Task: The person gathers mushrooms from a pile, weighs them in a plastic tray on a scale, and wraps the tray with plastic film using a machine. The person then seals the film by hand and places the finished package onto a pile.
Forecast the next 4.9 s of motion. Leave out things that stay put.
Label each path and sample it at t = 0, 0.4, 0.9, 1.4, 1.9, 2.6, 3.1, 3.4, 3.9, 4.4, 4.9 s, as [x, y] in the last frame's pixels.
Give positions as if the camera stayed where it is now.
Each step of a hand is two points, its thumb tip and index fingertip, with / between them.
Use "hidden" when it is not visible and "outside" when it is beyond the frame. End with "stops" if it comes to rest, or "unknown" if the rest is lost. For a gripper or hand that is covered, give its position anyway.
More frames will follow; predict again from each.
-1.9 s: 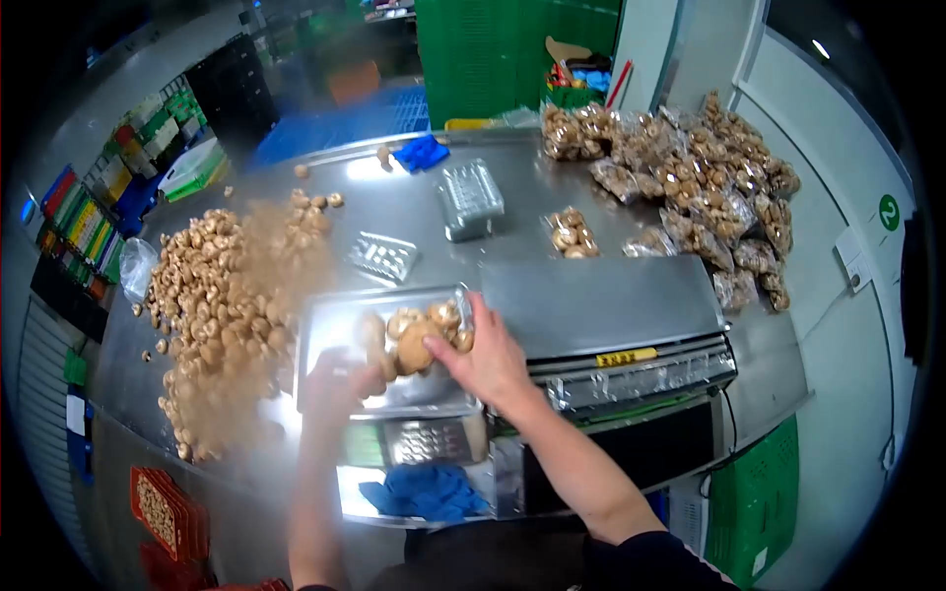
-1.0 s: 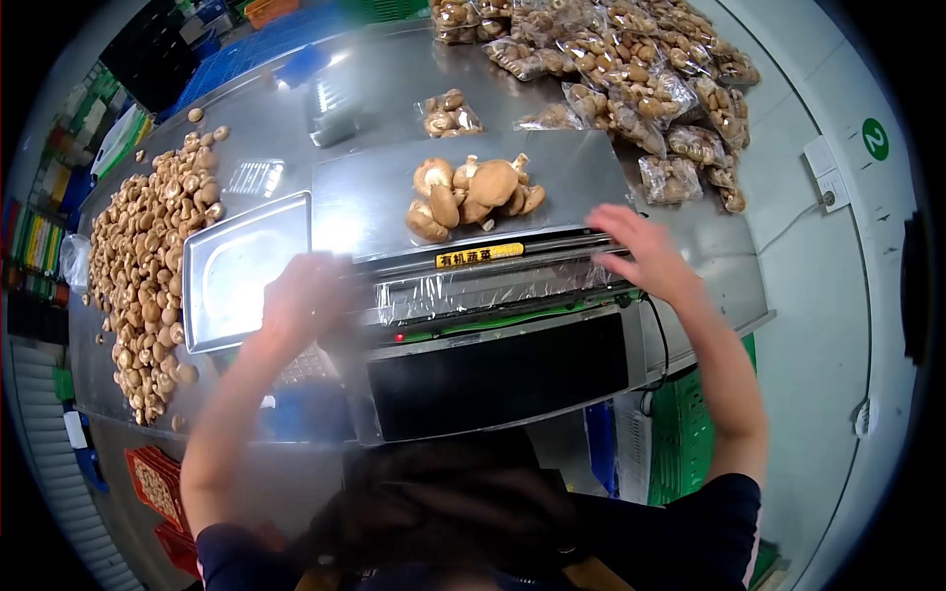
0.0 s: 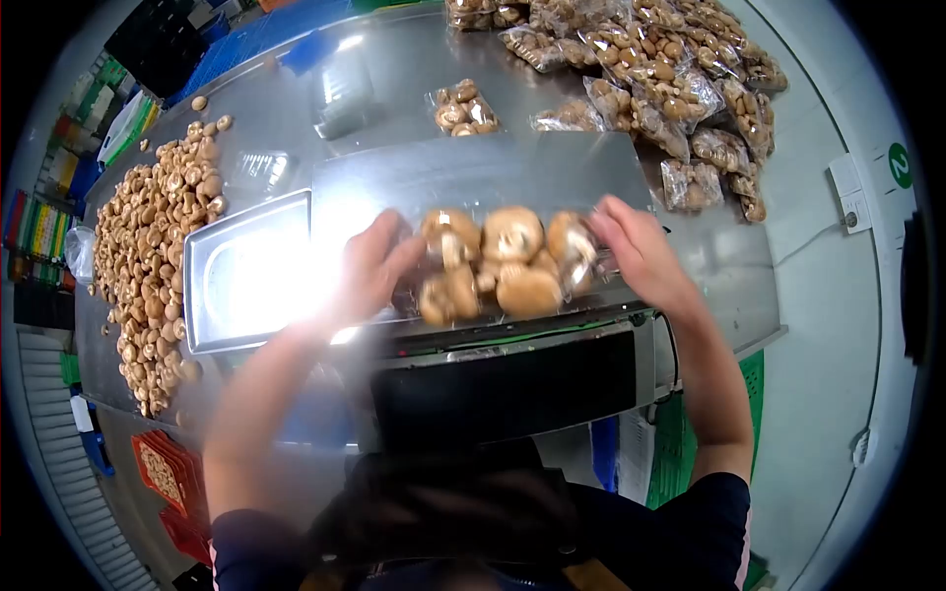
clear plastic tray of mushrooms: [503, 263] [489, 397] [425, 477] [422, 545] [413, 455] hidden hidden hidden hidden hidden hidden
clear plastic tray: [262, 168] [262, 168] [262, 168] [262, 168] [262, 168] [262, 168] [262, 168] [249, 176] [246, 175] [175, 396] [191, 362]
clear plastic wrapping film: [500, 273] [488, 387] [433, 472] [427, 538] [423, 444] hidden hidden hidden hidden hidden hidden
left hand: [417, 240]/[401, 251] [407, 374]/[403, 383] [337, 453]/[342, 466] [384, 516]/[410, 458] [392, 446]/[422, 445] [231, 413]/[246, 415] [169, 397]/[178, 396] [170, 391]/[177, 387] [176, 353]/[153, 351] [151, 406]/[162, 402] [172, 380]/[176, 373]
right hand: [595, 219]/[591, 238] [567, 366]/[571, 360] [539, 444]/[542, 464] [385, 510]/[387, 507] [457, 417]/[443, 423] [247, 226]/[275, 262] [223, 197]/[218, 170] [244, 203]/[238, 168] [233, 193]/[234, 157] [160, 372]/[162, 365] [193, 352]/[198, 355]

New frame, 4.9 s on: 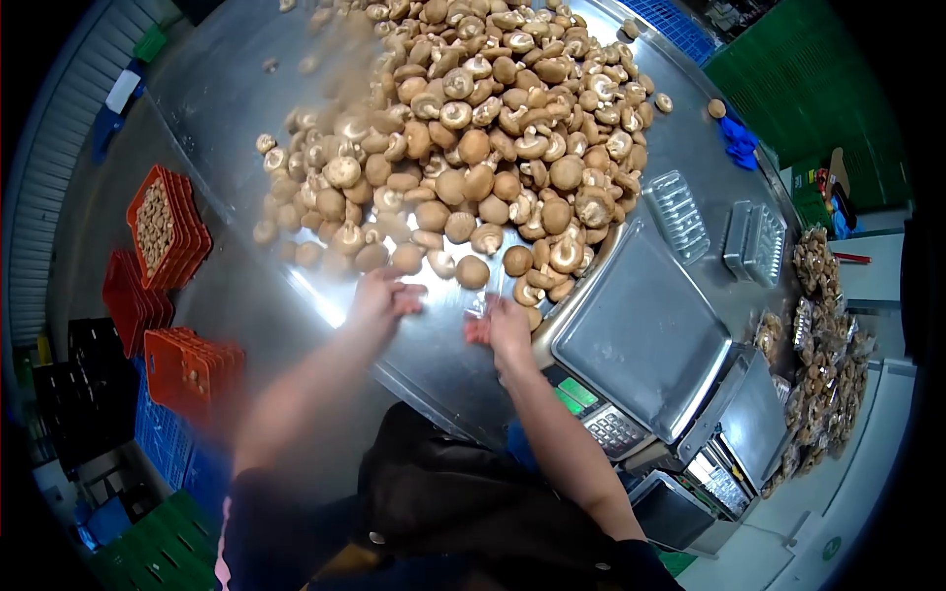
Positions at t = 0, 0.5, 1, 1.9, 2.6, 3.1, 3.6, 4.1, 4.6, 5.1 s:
clear plastic tray: [443, 281] [458, 231] [529, 282] [639, 352] [642, 353] stops
round brown mushroom: hidden hidden [493, 349] [588, 458] [490, 436] [161, 396] hidden hidden hidden hidden
brown mushroom: hidden hidden hidden hidden [541, 336] [472, 295] [511, 412] [709, 360] [684, 367] [687, 369]
left hand: [401, 282]/[406, 272] [418, 234]/[420, 228] [481, 312]/[479, 278] [612, 370]/[610, 338] [479, 401]/[501, 405] [144, 406]/[163, 387] [402, 305]/[416, 292] [663, 386]/[683, 358] [646, 370]/[658, 326] [643, 350]/[629, 313]
right hand: [489, 299]/[480, 299] [510, 242]/[504, 228] [604, 328]/[607, 302] [591, 430]/[608, 413] [492, 457]/[505, 428] [472, 307]/[477, 271] [511, 420]/[509, 385] [706, 369]/[715, 351] [709, 379]/[715, 358] [668, 384]/[695, 363]

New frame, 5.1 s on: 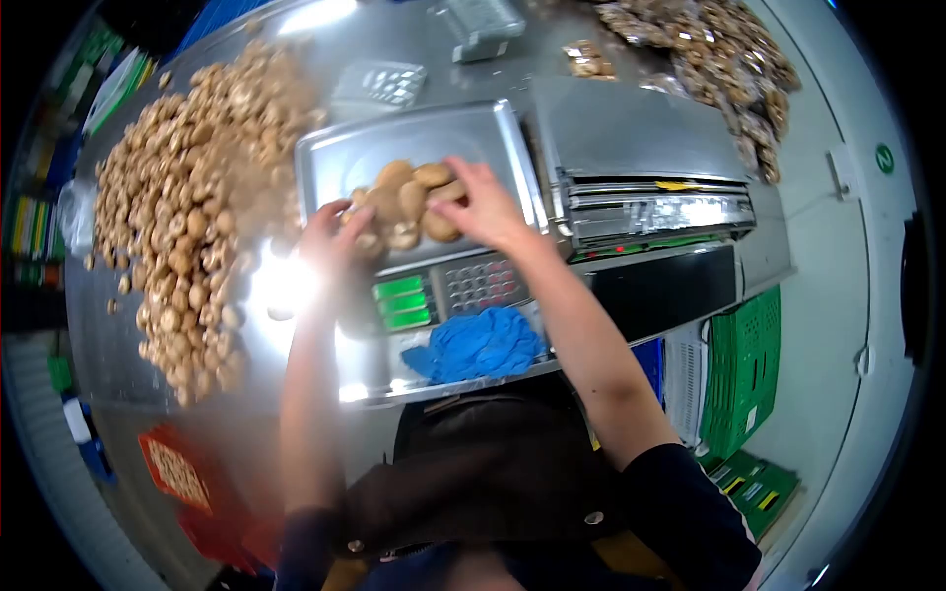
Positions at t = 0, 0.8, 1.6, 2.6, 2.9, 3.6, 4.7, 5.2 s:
clear plastic tray: [406, 207] [685, 139] [736, 143] [711, 271] [709, 272] [732, 358] [803, 31] hidden
brown mushroom: [433, 174] [711, 125] [748, 131] hidden hidden hidden hidden hidden
brown mushroom: [384, 204] [694, 131] [730, 135] hidden hidden hidden hidden hidden
clear plastic wrapping film: [658, 219] [658, 219] [717, 162] [648, 288] [647, 288] [673, 403] [787, 20] hidden
left hand: [365, 212]/[342, 201] [679, 129]/[636, 110] [711, 102]/[709, 102] [644, 259]/[632, 266] [637, 264]/[624, 277] [677, 343]/[670, 349] [606, 328]/[608, 324] [384, 363]/[381, 348]
right hand: [434, 203]/[451, 159] [705, 141]/[702, 119] [816, 166]/[812, 156] [722, 245]/[718, 250] [727, 249]/[723, 267] [704, 341]/[701, 359] [812, 102]/[794, 83] [476, 154]/[491, 175]

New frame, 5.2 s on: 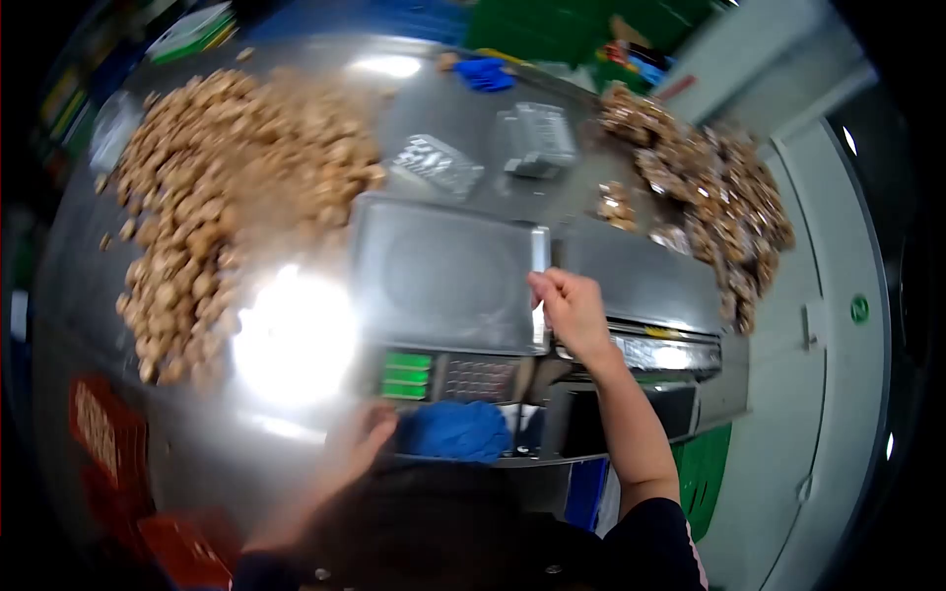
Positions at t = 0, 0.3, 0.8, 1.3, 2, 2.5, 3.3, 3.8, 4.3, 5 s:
clear plastic tray: [438, 165] [428, 163] [435, 167] [423, 156] [283, 392] [254, 264] [282, 275] [419, 296] stops
left hand: [388, 424]/[387, 410] [269, 393]/[255, 369] [270, 294]/[252, 270] [253, 337]/[228, 310] [240, 414]/[248, 409] [220, 280]/[225, 273] [236, 315]/[235, 296] [363, 324]/[353, 299] [300, 232]/[286, 214] [277, 316]/[285, 308]
right hand: [530, 280]/[533, 299] [434, 187]/[439, 160] [424, 187]/[434, 151] [408, 170]/[427, 125] [306, 384]/[308, 370] [271, 246]/[268, 250] [329, 279]/[333, 253] [470, 319]/[473, 284] [330, 209]/[337, 192] [320, 219]/[321, 201]

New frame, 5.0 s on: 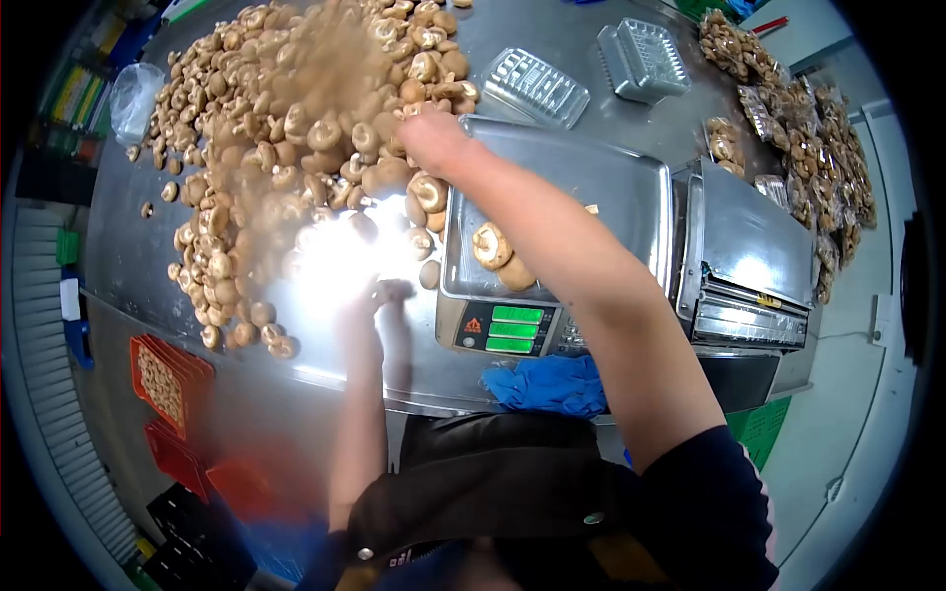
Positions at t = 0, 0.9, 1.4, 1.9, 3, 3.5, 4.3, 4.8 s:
clear plastic tray: [532, 251] [532, 251] [534, 248] [745, 254] [810, 278] [804, 295] [734, 399] [676, 443]
large brown mushroom: [406, 126] [546, 250] [541, 238] [747, 250] [811, 271] [800, 304] [731, 406] [673, 440]
clear plastic wrapping film: hidden [749, 320] [749, 320] [749, 320] [777, 339] [772, 282] [695, 395] [647, 443]
left hand: [367, 280]/[373, 263] [365, 341]/[343, 325] [514, 252]/[451, 219] [724, 261]/[674, 212] [782, 350]/[778, 360] [788, 263]/[779, 263] [710, 371]/[689, 386] [605, 422]/[600, 441]
right hand: [406, 149]/[405, 128] [606, 260]/[626, 219] [555, 249]/[604, 207] [755, 262]/[781, 221] [836, 365]/[833, 360] [826, 290]/[818, 292] [762, 395]/[759, 388] [729, 428]/[731, 443]

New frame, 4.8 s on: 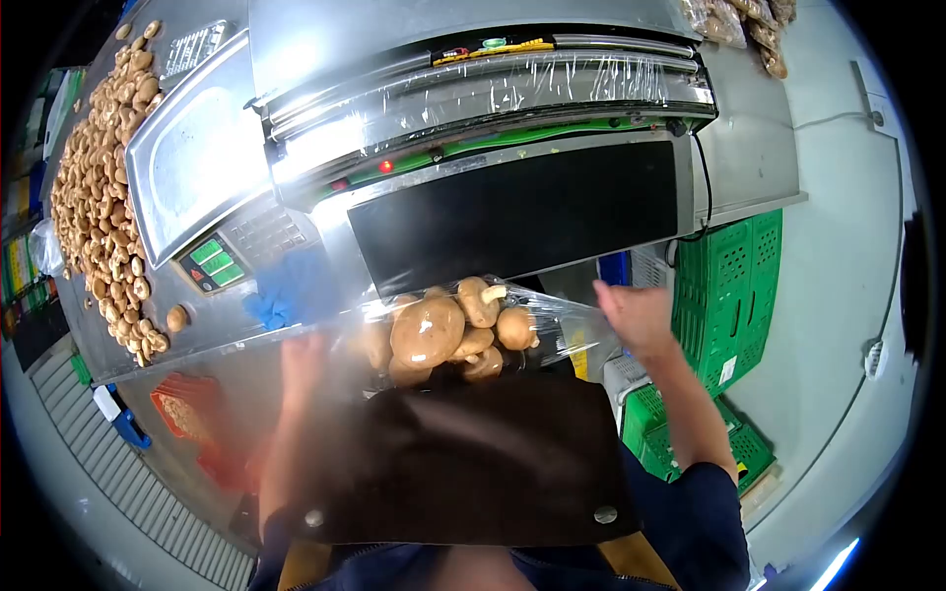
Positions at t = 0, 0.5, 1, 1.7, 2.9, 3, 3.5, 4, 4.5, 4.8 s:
clear plastic tray: [448, 334] [453, 479] [387, 421] hidden hidden hidden hidden hidden hidden hidden
clear plastic tray: [195, 50] [195, 50] [195, 50] [195, 50] [195, 50] [195, 50] [177, 72] [110, 121] [193, 337] [175, 295]
large brown mushroom: [427, 331] [437, 513] [405, 451] hidden hidden hidden hidden hidden hidden hidden
clear plastic wrapping film: [458, 331] [481, 453] [433, 387] hidden hidden hidden hidden hidden hidden hidden
left hand: [322, 323]/[332, 346] [383, 382]/[398, 368] [341, 381]/[420, 375] [180, 314]/[161, 307] [119, 290]/[101, 290] [118, 295]/[98, 294] [155, 264]/[144, 255] [110, 305]/[99, 299] [181, 367]/[188, 362] [161, 328]/[163, 318]
right hand: [598, 288]/[616, 313] [400, 436]/[394, 421] [443, 373]/[418, 346] [114, 163]/[126, 152] [85, 257]/[86, 216] [82, 215]/[85, 186] [168, 100]/[157, 62] [94, 159]/[86, 109] [177, 327]/[194, 306] [174, 285]/[177, 276]

